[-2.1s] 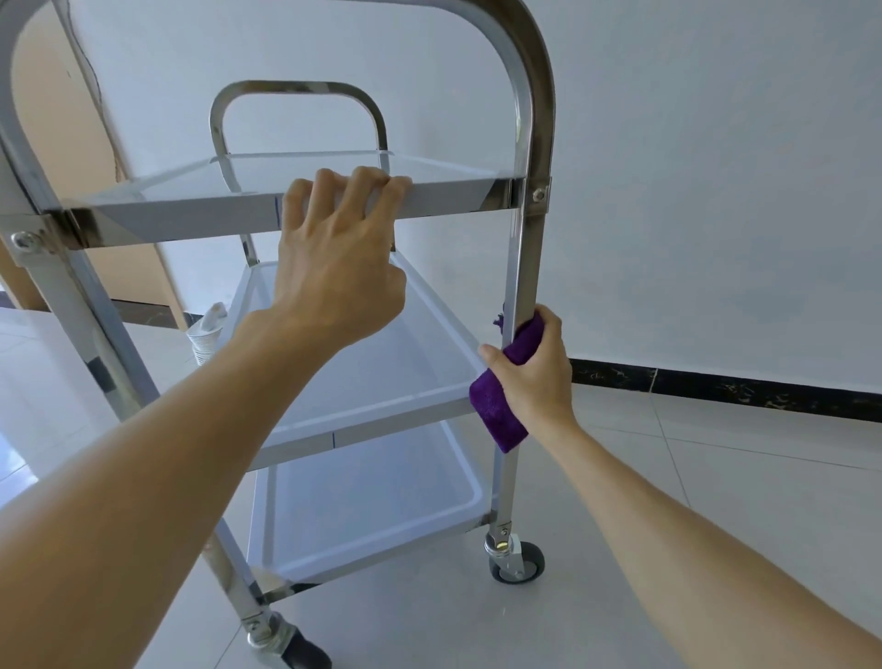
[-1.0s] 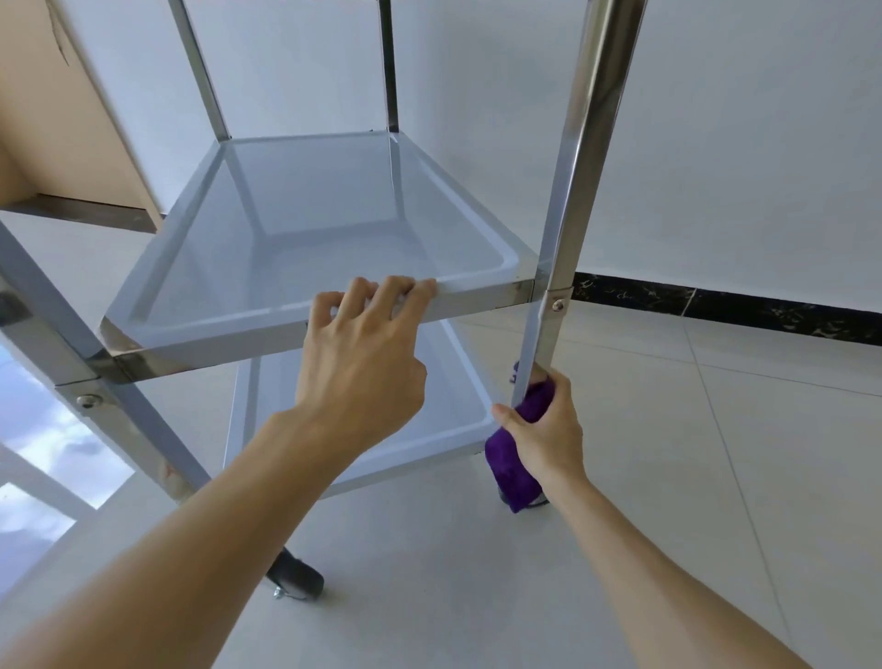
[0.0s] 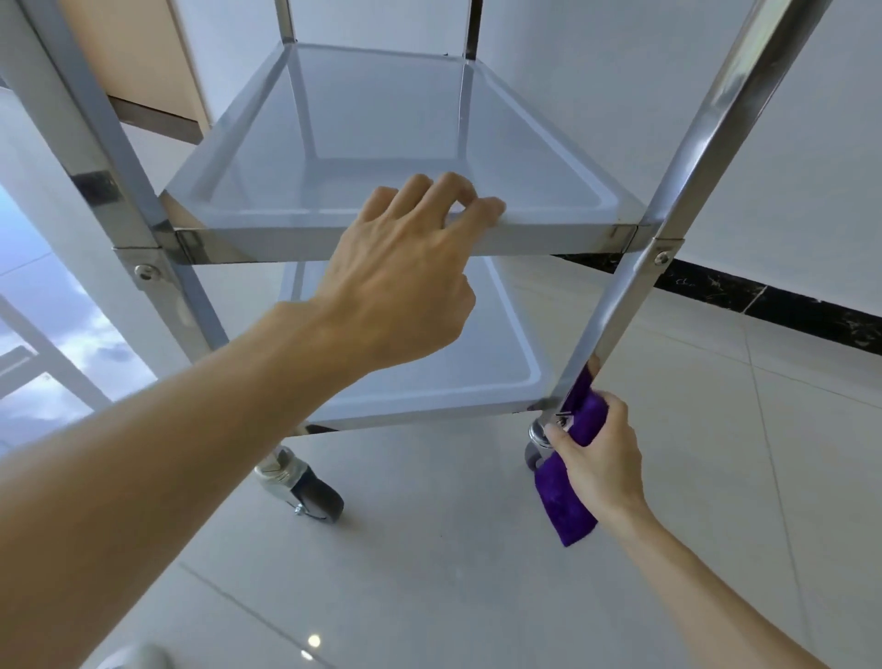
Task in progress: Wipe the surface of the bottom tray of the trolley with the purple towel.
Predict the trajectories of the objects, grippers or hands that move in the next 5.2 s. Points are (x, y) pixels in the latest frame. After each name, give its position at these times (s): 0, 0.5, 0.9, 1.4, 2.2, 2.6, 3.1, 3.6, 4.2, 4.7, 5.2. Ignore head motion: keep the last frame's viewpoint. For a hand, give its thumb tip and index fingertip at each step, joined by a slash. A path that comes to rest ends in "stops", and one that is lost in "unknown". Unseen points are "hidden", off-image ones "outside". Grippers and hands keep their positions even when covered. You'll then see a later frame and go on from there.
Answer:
purple towel: (566, 476) (501, 384) (417, 383) (344, 403) (378, 396) (490, 426) (198, 400) (170, 355) (187, 398) (274, 440) (382, 411)
three-tier steel trolley: (393, 145) (386, 160) (365, 161) (343, 152) (351, 143) (368, 119) (346, 55) (278, 89) (258, 95) (289, 97) (312, 83)
left hand: (454, 265)/(490, 188) (324, 278)/(355, 196) (305, 275)/(355, 205) (277, 283)/(337, 206) (280, 286)/(340, 206) (295, 274)/(353, 208) (31, 61)/outside (88, 106)/(32, 69) (89, 115)/(40, 86) (77, 115)/(32, 78) outside
right hand: (551, 425)/(587, 395) (487, 415)/(493, 360) (404, 416)/(410, 362) (365, 438)/(324, 374) (406, 430)/(361, 367) (477, 418)/(478, 355) (184, 360)/(238, 272) (136, 334)/(212, 278) (163, 372)/(212, 315) (256, 436)/(280, 373) (361, 417)/(362, 335)

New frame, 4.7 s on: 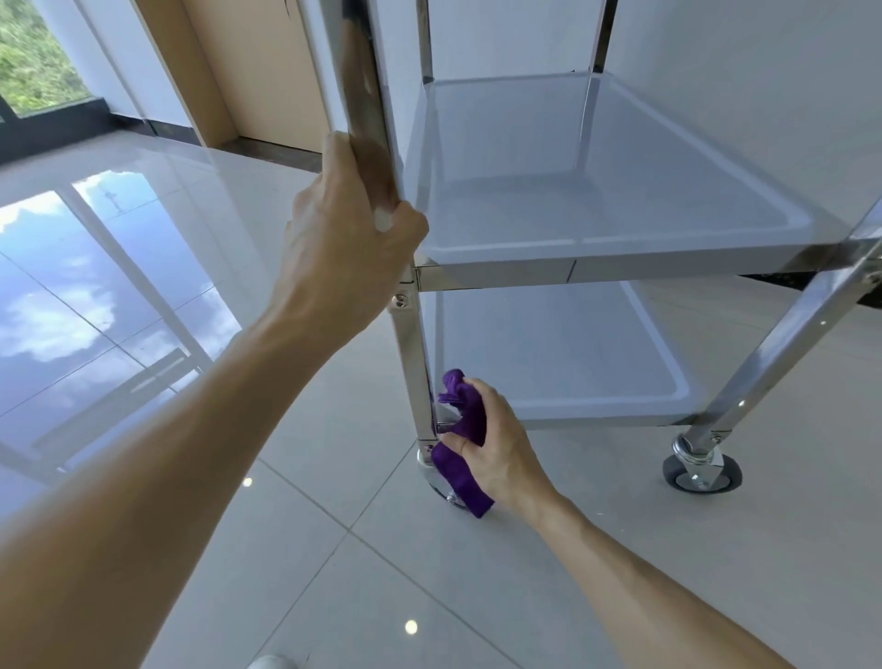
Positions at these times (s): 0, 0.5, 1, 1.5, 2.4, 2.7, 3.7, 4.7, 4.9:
purple towel: (460, 441) (579, 423) (753, 416) (809, 390) (485, 220) (463, 231) (475, 264) (448, 254) (456, 264)
three-tier steel trolley: (568, 172) (555, 149) (647, 67) (585, 67) (428, 103) (393, 116) (449, 101) (523, 85) (558, 81)
left hand: (403, 199)/(381, 177) (324, 200)/(297, 183) (658, 31)/(645, 27) (845, 13)/(811, 23) (229, 82)/(256, 127) (141, 81)/(182, 111) outside/(6, 141) outside outside
right hand: (446, 438)/(461, 383) (556, 427)/(563, 355) (700, 420)/(744, 318) (764, 381)/(800, 285) (529, 248)/(446, 200) (489, 262)/(432, 224) (495, 309)/(453, 290) (454, 299)/(421, 267) (467, 311)/(417, 266)

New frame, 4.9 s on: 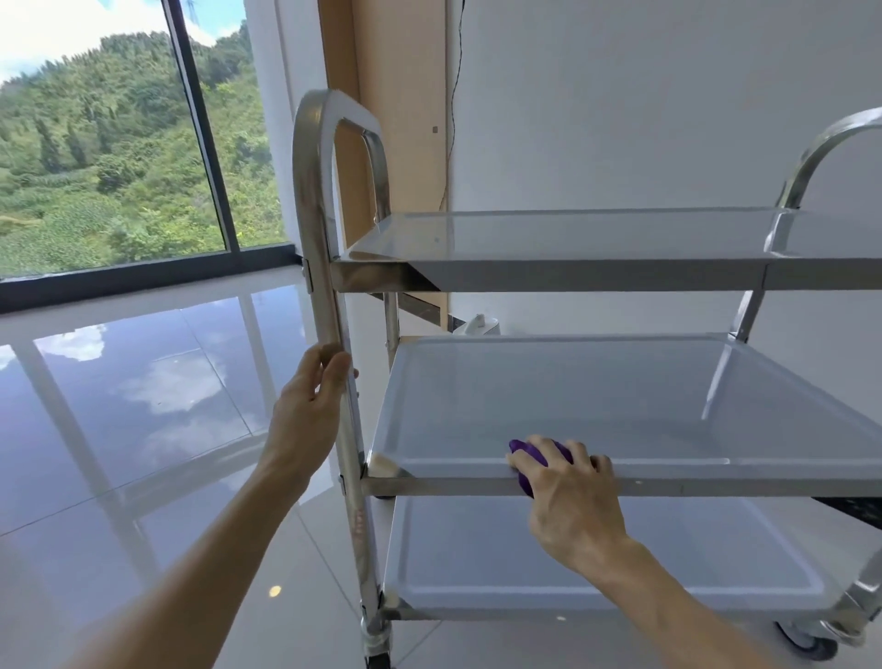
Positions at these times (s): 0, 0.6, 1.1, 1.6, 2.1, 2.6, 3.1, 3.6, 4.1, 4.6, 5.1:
purple towel: (535, 461) (466, 216) (392, 296) (558, 307) (450, 293) (660, 300) (585, 291) (776, 304) (632, 303) outside (860, 310)
three-tier steel trolley: (599, 407) (613, 392) (601, 385) (606, 390) (613, 402) (603, 406) (578, 405) (602, 406) (562, 399) (568, 408) (565, 400)
left hand: (342, 352)/(352, 349) (298, 84)/(319, 104) (331, 138)/(324, 116) (328, 141)/(318, 115) (323, 138)/(315, 105) (355, 152)/(335, 67) (505, 264)/(502, 253) (494, 261)/(495, 256) (488, 261)/(480, 260) (511, 250)/(498, 262) (712, 293)/(693, 264)
right hand: (538, 496)/(508, 455) (446, 249)/(422, 128) (372, 307)/(367, 234) (546, 298)/(544, 235) (438, 297)/(427, 225) (655, 302)/(649, 244) (579, 297)/(580, 233) (761, 311)/(773, 251) (622, 297)/(616, 230) (877, 303)/outside (863, 327)/(875, 249)

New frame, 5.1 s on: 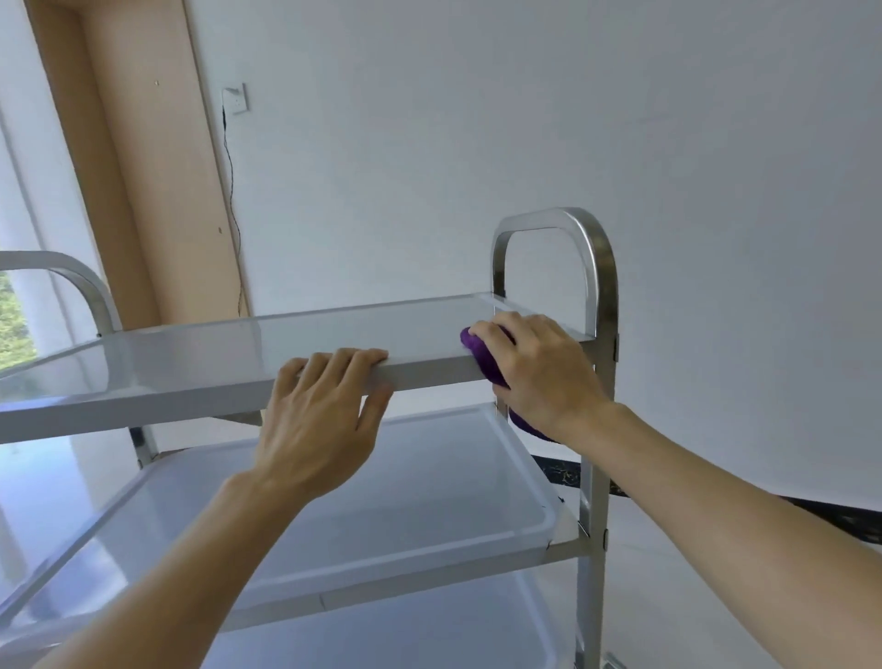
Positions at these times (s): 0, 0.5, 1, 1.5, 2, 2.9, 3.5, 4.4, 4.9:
purple towel: (495, 372) (604, 397) (575, 418) (576, 494) (575, 525) (573, 575) (561, 631) (542, 559) (487, 537)
three-tier steel trolley: (310, 503) (326, 501) (328, 508) (328, 509) (327, 514) (348, 513) (349, 520) (340, 515) (343, 508)
left hand: (383, 386)/(378, 361) (395, 392)/(380, 362) (402, 393)/(377, 358) (407, 401)/(385, 355) (406, 407)/(387, 354) (472, 595)/(462, 537) (461, 597)/(456, 533) (427, 597)/(441, 531) (340, 608)/(371, 543)
right hand: (501, 383)/(488, 330) (574, 381)/(620, 321) (566, 400)/(626, 335) (568, 462)/(594, 441) (568, 506)/(589, 481) (562, 554)/(599, 516) (556, 611)/(578, 585) (532, 575)/(527, 502) (504, 571)/(482, 511)

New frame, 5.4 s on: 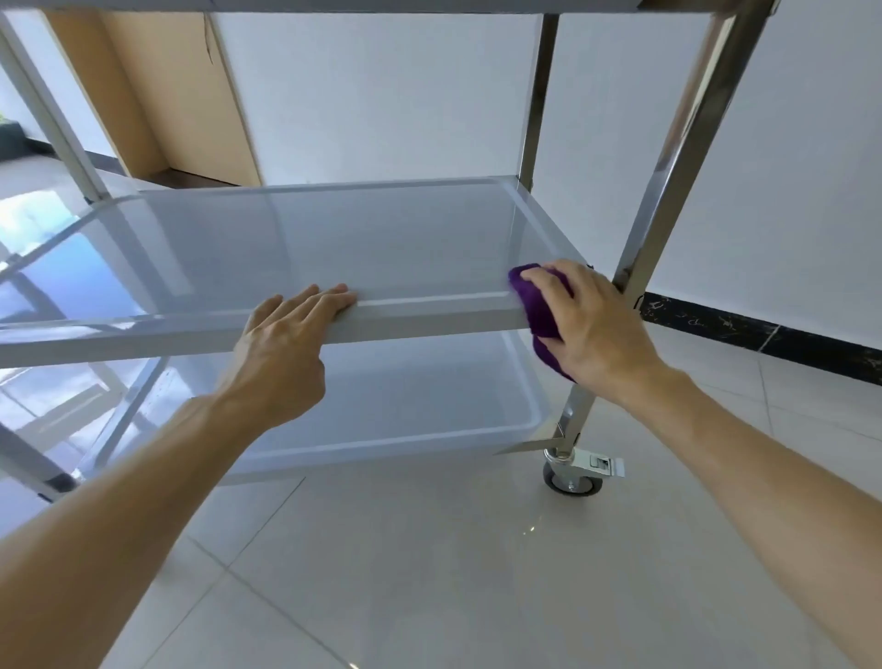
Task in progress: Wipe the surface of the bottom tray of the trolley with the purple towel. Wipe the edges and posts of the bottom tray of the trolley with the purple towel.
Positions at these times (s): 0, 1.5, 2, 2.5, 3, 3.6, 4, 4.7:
purple towel: (542, 316) (246, 375) (262, 372) (278, 376) (91, 396) (25, 411) (4, 421) outside
three-tier steel trolley: (310, 255) (287, 261) (287, 261) (312, 263) (325, 266) (335, 271) (299, 270) (272, 290)
left hand: (302, 354)/(345, 291) (167, 414)/(159, 321) (222, 399)/(218, 314) (291, 391)/(270, 304) (124, 408)/(104, 317) (42, 421)/(26, 338) (25, 418)/(13, 347) outside
right hand: (542, 343)/(535, 274) (236, 405)/(217, 296) (300, 407)/(319, 282) (365, 358)/(326, 300) (376, 368)/(328, 315) (369, 387)/(355, 325) (222, 381)/(141, 310) (222, 377)/(142, 320)

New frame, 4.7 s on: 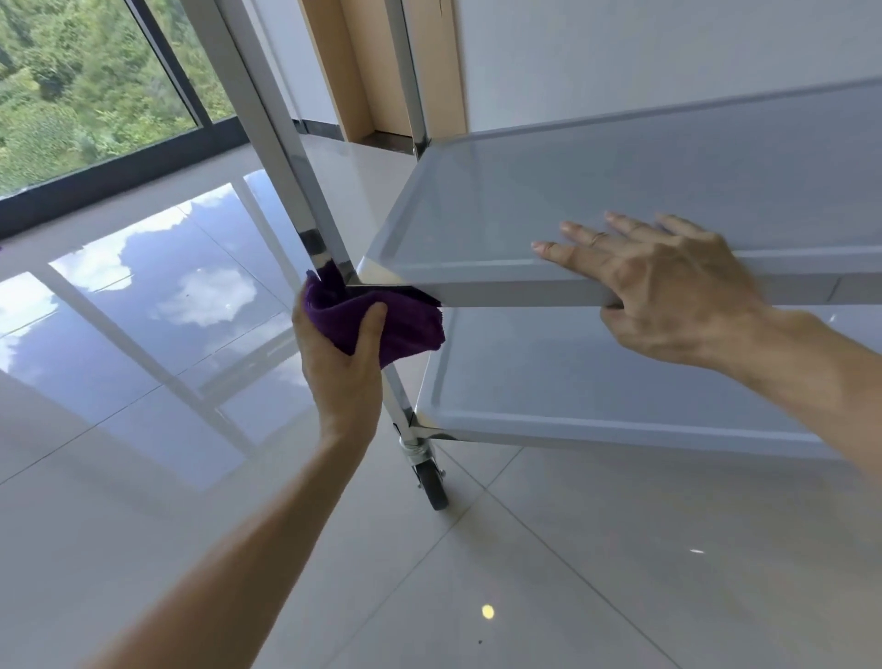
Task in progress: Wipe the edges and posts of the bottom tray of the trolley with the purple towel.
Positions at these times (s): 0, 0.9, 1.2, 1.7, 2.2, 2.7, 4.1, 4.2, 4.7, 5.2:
purple towel: (372, 320) (398, 363) (429, 433) (451, 446) (638, 456) (541, 451) (621, 456) (675, 464) (743, 469) (831, 483)
three-tier steel trolley: (703, 193) (678, 210) (695, 212) (686, 217) (691, 213) (711, 210) (692, 196) (692, 194) (683, 192) (670, 196)
left hand: (377, 309)/(320, 282) (403, 348)/(360, 337) (437, 428)/(401, 404) (453, 467)/(452, 401) (637, 468)/(639, 409) (553, 465)/(547, 405) (544, 439)/(574, 402) (541, 438)/(576, 404) (550, 435)/(582, 410) (552, 433)/(575, 416)
right hand: (603, 296)/(539, 228) (603, 295)/(539, 236) (607, 296)/(542, 235) (611, 290)/(540, 238) (608, 290)/(542, 236) (604, 289)/(539, 232) (614, 469)/(598, 417) (663, 476)/(649, 419) (729, 476)/(707, 422) (817, 489)/(788, 424)

